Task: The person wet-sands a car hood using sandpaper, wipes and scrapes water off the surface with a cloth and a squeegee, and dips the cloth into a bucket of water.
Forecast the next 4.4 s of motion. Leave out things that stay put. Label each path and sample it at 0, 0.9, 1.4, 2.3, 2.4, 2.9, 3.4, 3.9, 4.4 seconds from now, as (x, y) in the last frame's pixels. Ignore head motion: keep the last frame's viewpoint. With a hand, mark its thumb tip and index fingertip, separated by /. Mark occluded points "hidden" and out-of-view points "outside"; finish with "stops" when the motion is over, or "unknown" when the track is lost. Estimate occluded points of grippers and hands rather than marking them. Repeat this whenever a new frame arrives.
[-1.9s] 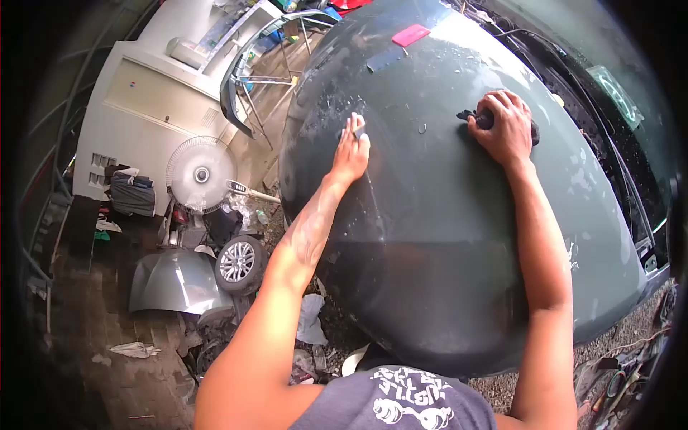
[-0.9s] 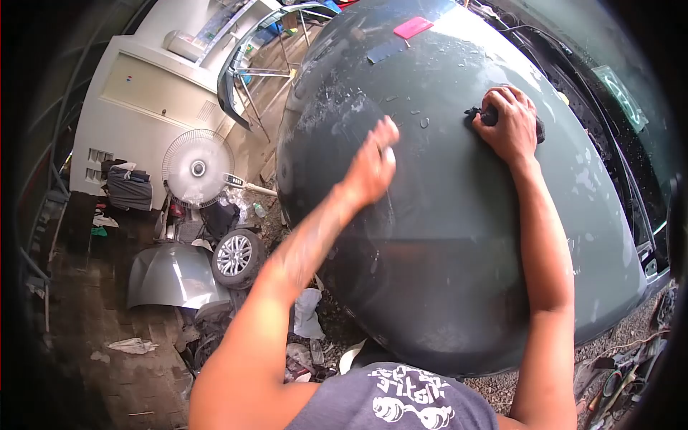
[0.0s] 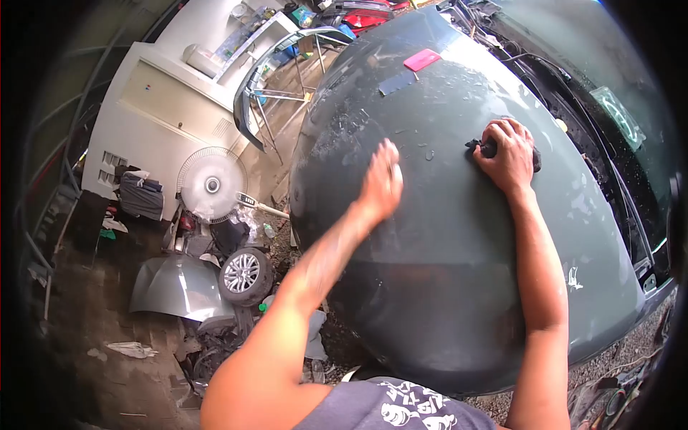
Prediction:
dark folded sandpaper: hidden (407, 180) (391, 130) (423, 229) (417, 211) (392, 139) (407, 220) (398, 172) (390, 136)
left hand: (397, 171)/(392, 145) (412, 187)/(417, 163) (398, 134)/(391, 115) (423, 232)/(431, 203) (415, 192)/(420, 165) (399, 142)/(392, 123) (414, 229)/(420, 200) (407, 180)/(411, 154) (398, 140)/(394, 120)

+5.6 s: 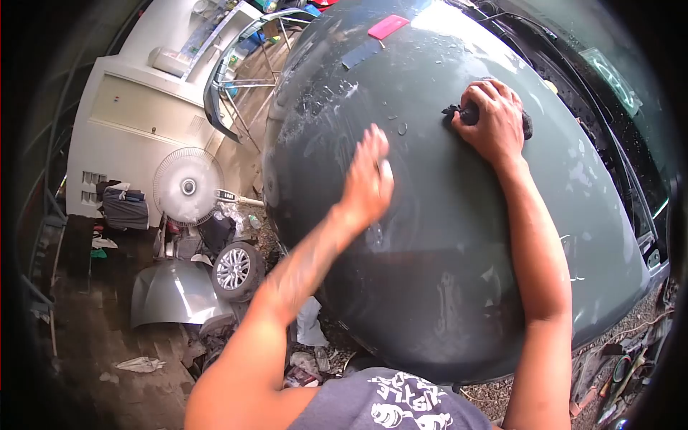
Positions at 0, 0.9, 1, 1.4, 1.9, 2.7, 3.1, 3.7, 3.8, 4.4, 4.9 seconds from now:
dark folded sandpaper: hidden hidden (360, 108) (345, 140) (371, 193) (380, 199) (376, 174) (371, 145) (380, 199) (368, 120) (335, 102)
black cloth: (486, 118) (485, 118) (484, 118) (427, 85) (443, 79) (444, 78) (444, 78) (444, 78) (443, 78) (443, 78) (449, 69)
left hand: (384, 165)/(381, 133) (378, 150)/(376, 120) (375, 126)/(369, 101) (357, 144)/(347, 120) (377, 202)/(377, 169) (385, 209)/(393, 177) (382, 170)/(388, 140) (382, 155)/(377, 125) (391, 208)/(395, 174) (379, 134)/(377, 108) (338, 104)/(337, 89)
right hand: (461, 114)/(468, 104) (462, 114)/(470, 104) (461, 115)/(470, 105) (396, 99)/(401, 89) (411, 76)/(419, 69) (412, 78)/(421, 68) (410, 76)/(420, 66) (411, 76)/(418, 65) (412, 77)/(420, 67) (412, 75)/(421, 65) (427, 67)/(440, 44)

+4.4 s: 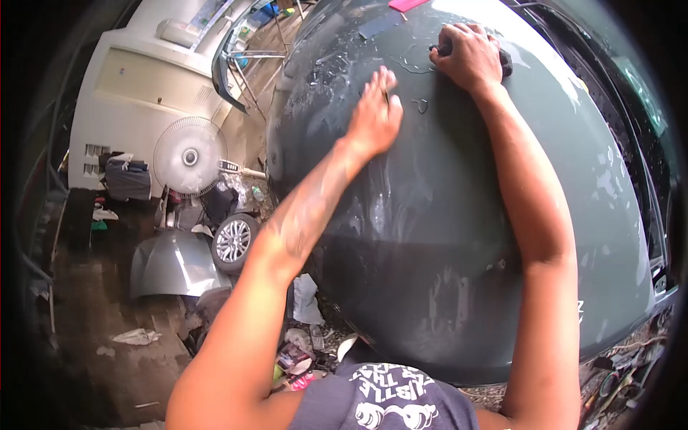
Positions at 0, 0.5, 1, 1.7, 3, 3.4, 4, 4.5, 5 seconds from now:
dark folded sandpaper: (385, 94) (349, 72) (343, 75) (340, 71) (358, 55) (359, 58) (359, 63) (360, 67) (353, 65)
black cloth: (472, 57) (479, 47) (423, 47) (423, 47) (497, 54) (494, 147) (490, 137) (491, 145) (491, 145)
red squeegee: (407, 3) (407, 3) (420, 2) (387, 35) (443, 24) (443, 24) (443, 24) (464, 5) (391, 102)
left hand: (396, 109)/(395, 81) (352, 74)/(352, 59) (352, 74)/(347, 57) (346, 71)/(344, 57) (361, 59)/(356, 46) (356, 63)/(361, 53) (354, 66)/(363, 61) (364, 70)/(361, 60) (353, 71)/(360, 61)
right hand: (436, 50)/(447, 40) (453, 43)/(469, 22) (414, 5)/outside (394, 36)/(385, 35) (468, 55)/(488, 42) (473, 148)/(474, 122) (479, 134)/(465, 112) (457, 12)/outside (413, 99)/(401, 92)

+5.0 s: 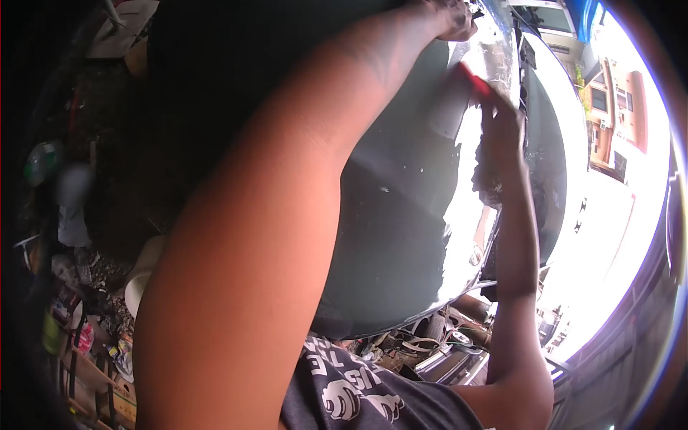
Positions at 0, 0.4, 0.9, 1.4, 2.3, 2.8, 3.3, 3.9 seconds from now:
dark folded sandpaper: (469, 14) (471, 12) (462, 45) (449, 88) (462, 125) (451, 144) (449, 160) (468, 81)
black cloth: (487, 177) (487, 177) (487, 177) (487, 177) (501, 171) (503, 176) (501, 144) (510, 181)
red squeegee: (474, 81) (417, 226) (536, 166) (507, 139) stops
left hand: (473, 22)/(468, 16) (482, 26)/(471, 18) (496, 36)/(481, 27) (444, 120)/(467, 95) (455, 144)/(475, 120) (443, 165)/(467, 135) (442, 180)/(463, 153) (461, 107)/(476, 82)
right hand: (484, 99)/(478, 81) (435, 237)/(426, 213) (536, 168)/(538, 159) (486, 167)/(506, 155) (496, 142)/(500, 142) (496, 147)/(500, 140) (480, 116)/(484, 112) (506, 147)/(509, 150)

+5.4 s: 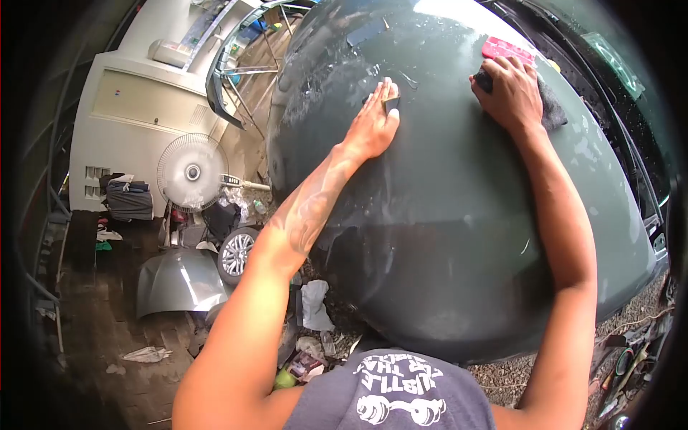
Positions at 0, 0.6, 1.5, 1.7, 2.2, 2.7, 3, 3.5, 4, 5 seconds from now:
dark folded sandpaper: (386, 103) (391, 180) (384, 124) (389, 147) (391, 171) (374, 95) (389, 169) (381, 101) (395, 94) (357, 176)
red squeegee: (507, 53) (507, 53) (507, 53) (507, 53) (492, 53) (502, 51) (520, 46) (446, 39) (453, 30) (403, 35)
left hand: (394, 111)/(394, 83) (399, 200)/(406, 164) (390, 136)/(397, 108) (396, 160)/(399, 126) (396, 185)/(408, 154) (384, 101)/(381, 74) (401, 190)/(407, 155) (398, 109)/(389, 87) (410, 116)/(397, 91) (369, 192)/(356, 163)
right hand: (476, 81)/(486, 71) (476, 78)/(487, 69) (477, 78)/(487, 68) (475, 79)/(485, 70) (464, 55)/(485, 52) (488, 63)/(497, 44) (496, 46)/(499, 31) (411, 55)/(410, 38) (400, 46)/(406, 40) (338, 46)/(364, 67)

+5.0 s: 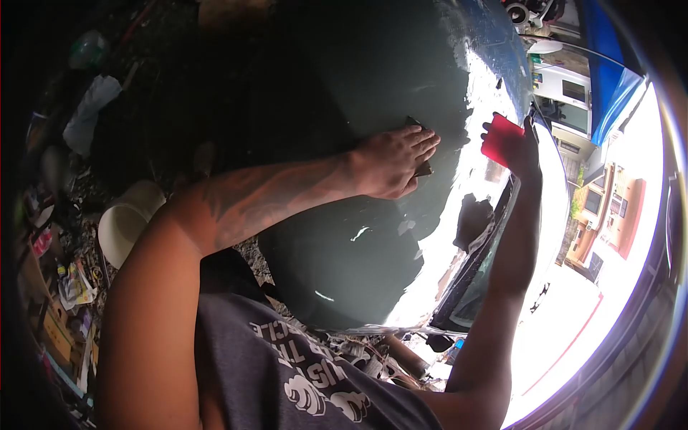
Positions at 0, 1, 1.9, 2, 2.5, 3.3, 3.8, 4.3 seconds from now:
dark folded sandpaper: (419, 148) (419, 152) (424, 149) (424, 149) (422, 135) (421, 122) (423, 122) (416, 125)
red squeegee: (503, 141) (487, 128) (501, 200) (498, 201) (469, 119) (481, 153) (450, 238) (495, 207)
left hand: (417, 177)/(432, 145) (417, 178)/(432, 145) (423, 174)/(433, 140) (422, 173)/(433, 141) (424, 154)/(423, 125) (423, 143)/(417, 123) (417, 145)/(424, 109) (416, 137)/(433, 110)
right hand: (522, 119)/(491, 117) (501, 125)/(497, 119) (500, 203)/(500, 193) (488, 209)/(491, 197) (474, 119)/(473, 113) (493, 149)/(487, 143) (449, 242)/(449, 229) (495, 210)/(505, 205)

